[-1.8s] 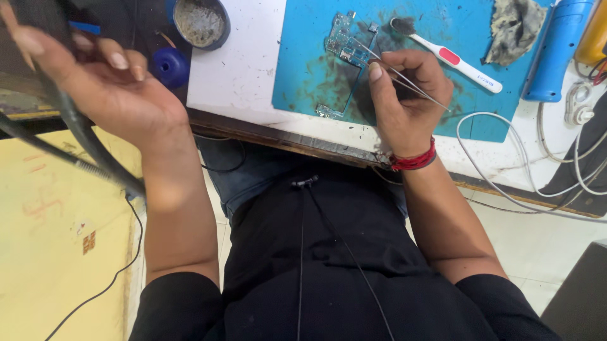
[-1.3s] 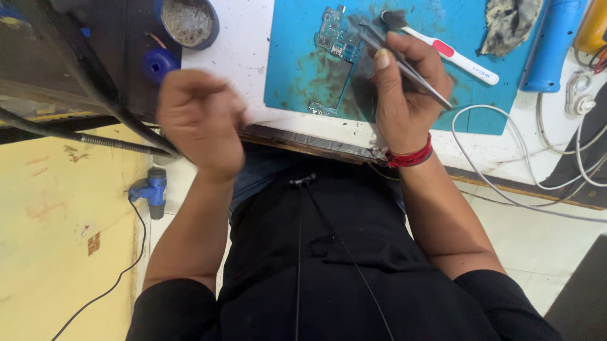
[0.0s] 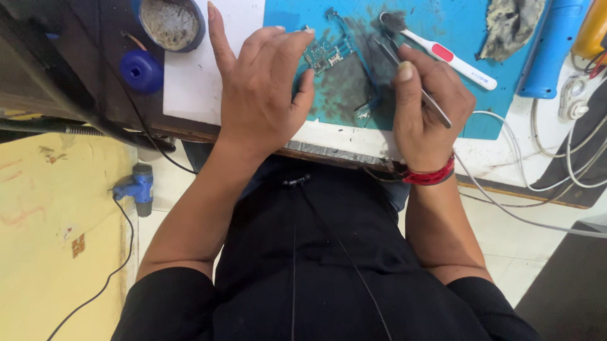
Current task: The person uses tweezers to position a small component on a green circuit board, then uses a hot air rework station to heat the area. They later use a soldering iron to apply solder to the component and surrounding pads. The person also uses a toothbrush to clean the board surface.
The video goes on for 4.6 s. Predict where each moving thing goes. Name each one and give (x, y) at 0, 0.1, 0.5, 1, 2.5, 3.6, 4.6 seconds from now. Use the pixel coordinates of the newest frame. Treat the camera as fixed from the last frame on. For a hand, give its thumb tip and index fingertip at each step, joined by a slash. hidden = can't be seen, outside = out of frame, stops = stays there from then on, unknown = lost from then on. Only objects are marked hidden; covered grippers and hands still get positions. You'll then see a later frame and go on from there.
metal tweezers: (415, 85) (414, 86) (391, 95) (385, 103) (387, 101) (391, 104) (397, 113)
small green circuit board with a thin arm: (329, 53) (330, 51) (333, 45) (328, 44) (337, 36) (364, 43) (364, 43)
left hand: (308, 66)/(309, 29) (309, 68)/(309, 32) (294, 77)/(305, 64) (301, 78)/(310, 61) (299, 76)/(307, 66) (307, 71)/(315, 60) (310, 81)/(318, 63)
right hand: (409, 63)/(408, 47) (402, 65)/(407, 52) (379, 86)/(386, 76) (365, 89)/(374, 85) (362, 87)/(372, 83) (367, 89)/(376, 84) (371, 97)/(381, 89)

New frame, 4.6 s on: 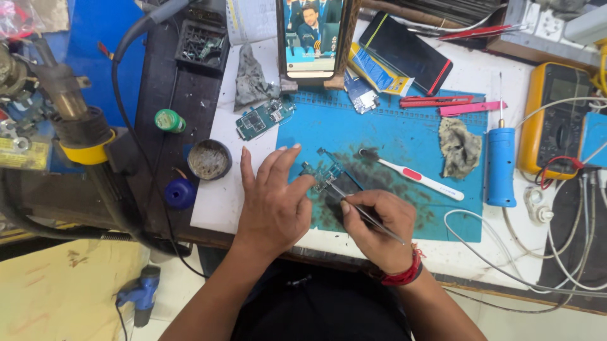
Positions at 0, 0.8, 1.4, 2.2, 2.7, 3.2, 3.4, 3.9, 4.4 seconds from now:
metal tweezers: (366, 214) (370, 211) (371, 209) (363, 206) (371, 207) stops
right hand: (347, 203)/(352, 197) (349, 200)/(354, 195) (348, 198)/(355, 193) (347, 197)/(353, 192) (350, 197)/(358, 191) (351, 197)/(357, 190) (354, 195)/(360, 190) (354, 194)/(362, 186) (350, 198)/(358, 193)

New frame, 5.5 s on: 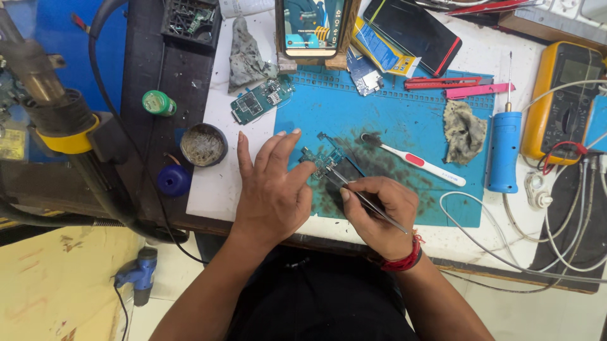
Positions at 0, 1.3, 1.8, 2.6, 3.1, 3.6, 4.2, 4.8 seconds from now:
metal tweezers: (368, 201) (394, 193) (382, 204) (358, 213) (358, 210) (355, 209) (356, 205) (359, 203)
round dark tin of flux paste: (204, 145) (204, 145) (204, 145) (300, 172) (305, 177) (305, 176) (306, 180) (308, 181)
left hand: (302, 183)/(308, 168) (302, 186)/(306, 168) (238, 172)/(187, 148) (311, 190)/(280, 152) (315, 193)/(286, 164) (318, 194)/(284, 163) (320, 200)/(283, 172) (321, 201)/(286, 177)
right hand: (345, 191)/(352, 186) (384, 184)/(378, 172) (365, 199)/(367, 186) (339, 208)/(345, 199) (336, 197)/(342, 189) (334, 200)/(340, 188) (333, 198)/(338, 184) (337, 194)/(341, 182)

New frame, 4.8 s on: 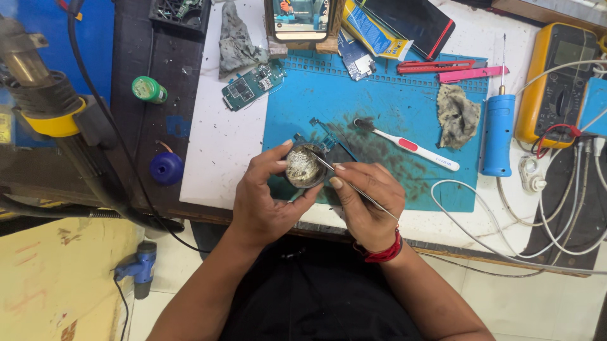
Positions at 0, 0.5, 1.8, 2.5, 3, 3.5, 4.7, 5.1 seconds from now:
metal tweezers: (356, 189) (362, 177) (361, 182) (358, 183) (356, 182) (356, 184) (356, 185) (369, 175)
round dark tin of flux paste: (304, 166) (300, 163) (229, 126) stops
left hand: (318, 186)/(282, 162) (315, 184)/(277, 158) (306, 170)/(298, 153) (306, 169)/(299, 153) (305, 169)/(298, 155) (305, 169)/(299, 153) (305, 168)/(299, 154) (316, 163)/(304, 143)
right hand: (334, 179)/(338, 167) (350, 178)/(353, 163) (339, 174)/(343, 163) (334, 175)/(339, 164) (334, 176)/(338, 165) (335, 177)/(338, 167) (336, 176)/(338, 167) (351, 166)/(356, 159)

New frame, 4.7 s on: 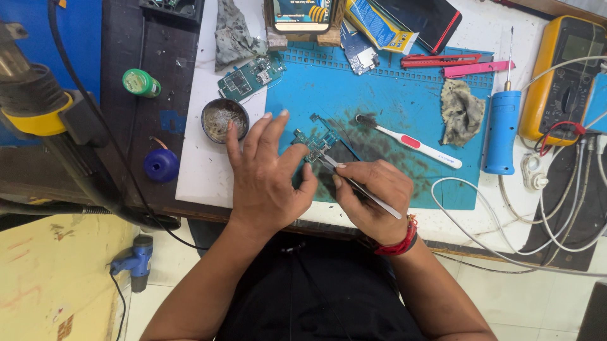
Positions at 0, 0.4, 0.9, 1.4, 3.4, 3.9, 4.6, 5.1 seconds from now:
metal tweezers: (361, 187) (375, 176) (372, 177) (372, 179) (298, 288) (285, 288) (277, 293) (202, 301)
dark grey corded soldering iron: hidden hidden hidden hidden (222, 31) hidden hidden (361, 94)
left hand: (307, 168)/(301, 153) (319, 162)/(306, 141) (319, 167)/(310, 155) (319, 167)/(311, 157) (335, 269)/(328, 268) (328, 265)/(318, 264) (324, 268)/(310, 265) (258, 262)/(243, 247)
right hand: (340, 177)/(343, 169) (356, 166)/(361, 159) (353, 167)/(358, 162) (351, 170)/(357, 165) (202, 30)/(204, 32) (193, 26)/(176, 13) unknown

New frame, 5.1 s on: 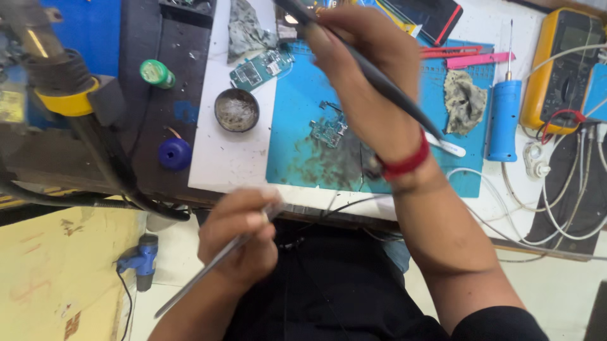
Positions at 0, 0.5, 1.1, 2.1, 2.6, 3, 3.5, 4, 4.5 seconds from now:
metal tweezers: (216, 262) (278, 119) (292, 123) stops
dark grey corded soldering iron: (365, 68) (396, 154) (399, 146) (390, 152) stops
left hand: (268, 228)/(255, 214) (314, 121)/(304, 116) stops
right hand: (316, 40)/(328, 47) (375, 142)/(376, 133) (373, 137)/(376, 128) (359, 141)/(366, 137) stops

